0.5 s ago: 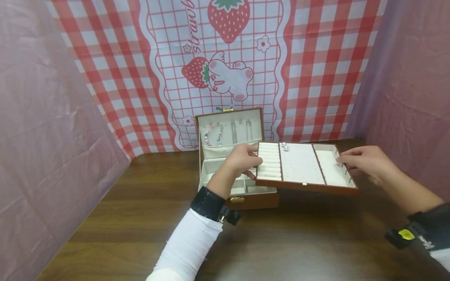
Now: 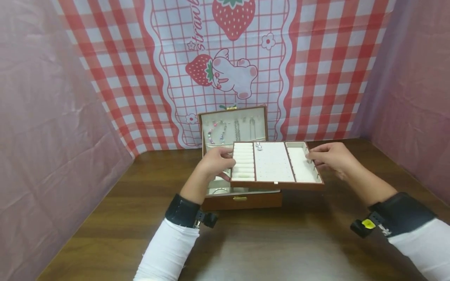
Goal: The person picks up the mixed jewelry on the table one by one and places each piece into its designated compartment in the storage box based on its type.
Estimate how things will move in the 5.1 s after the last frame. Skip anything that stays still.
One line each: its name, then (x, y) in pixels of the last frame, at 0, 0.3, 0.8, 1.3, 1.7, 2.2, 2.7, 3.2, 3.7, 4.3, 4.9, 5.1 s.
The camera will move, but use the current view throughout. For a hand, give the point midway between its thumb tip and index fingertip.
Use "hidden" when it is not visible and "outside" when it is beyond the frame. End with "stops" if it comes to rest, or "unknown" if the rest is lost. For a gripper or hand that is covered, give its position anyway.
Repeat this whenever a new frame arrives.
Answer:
cream-lined divided jewelry tray: (274, 164) (254, 162) (237, 166) (237, 170) (237, 171) (237, 172) stops
brown jewelry box with hinged lid: (229, 143) (229, 143) (229, 143) (229, 143) (229, 143) (229, 143) (229, 143) (229, 143) (229, 143) (229, 143) (235, 148) (235, 150)
left hand: (238, 156) (222, 157) (209, 163) (208, 167) (210, 169) (210, 170) (208, 168) (208, 159) (209, 144) (197, 120) (204, 112) (205, 113)
right hand: (310, 155) (292, 152) (275, 156) (272, 160) (272, 162) (273, 162) (277, 159) (276, 155) (272, 140) (271, 116) (268, 104) (266, 105)

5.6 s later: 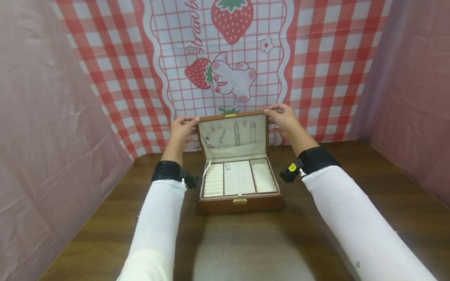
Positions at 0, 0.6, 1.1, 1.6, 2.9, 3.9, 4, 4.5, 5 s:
brown jewelry box with hinged lid: (236, 155) (236, 157) (237, 158) (238, 175) (239, 179) stops
left hand: (202, 118) (202, 133) (203, 153) (206, 177) (209, 191) (223, 194) (228, 193) (235, 192) (234, 194)
right hand: (270, 110) (271, 125) (276, 145) (280, 170) (281, 183) (272, 186) (263, 187) (252, 190) (252, 191)

